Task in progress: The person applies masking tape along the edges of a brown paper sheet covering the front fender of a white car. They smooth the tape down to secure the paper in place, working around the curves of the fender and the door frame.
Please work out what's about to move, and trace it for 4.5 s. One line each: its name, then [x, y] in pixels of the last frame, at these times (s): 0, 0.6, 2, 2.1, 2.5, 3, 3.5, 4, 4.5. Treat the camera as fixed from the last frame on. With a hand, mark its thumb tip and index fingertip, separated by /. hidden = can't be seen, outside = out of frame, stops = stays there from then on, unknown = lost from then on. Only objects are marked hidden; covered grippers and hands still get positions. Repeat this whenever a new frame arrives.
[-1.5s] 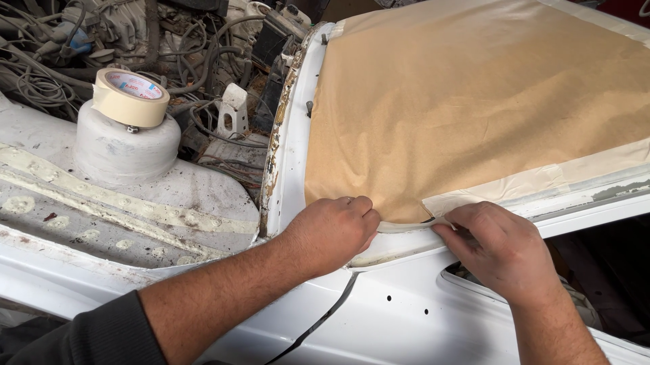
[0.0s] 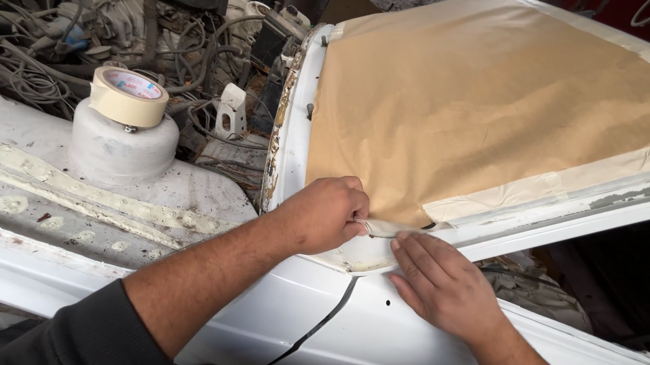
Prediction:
strip of masking tape: [394, 229] [387, 216] [406, 207] [398, 210] [395, 198] stops
left hand: [362, 232]/[355, 222] [355, 227]/[332, 210] [415, 268]/[415, 208] [406, 259]/[406, 211] [414, 241]/[415, 222] [496, 220]/[498, 216] [477, 228]/[498, 220] [468, 220]/[479, 204] [419, 219]/[455, 199]
right hand: [394, 274]/[395, 246] [390, 271]/[402, 184] [500, 247]/[517, 199] [509, 253]/[518, 222] [460, 318]/[474, 307] outside outside outside outside

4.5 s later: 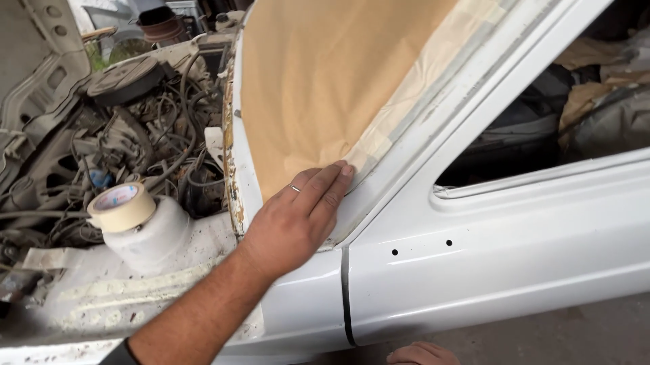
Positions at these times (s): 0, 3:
roll of masking tape: [121, 207] [194, 216]
left hand: [328, 201]/[343, 165] [153, 268]/[151, 260]

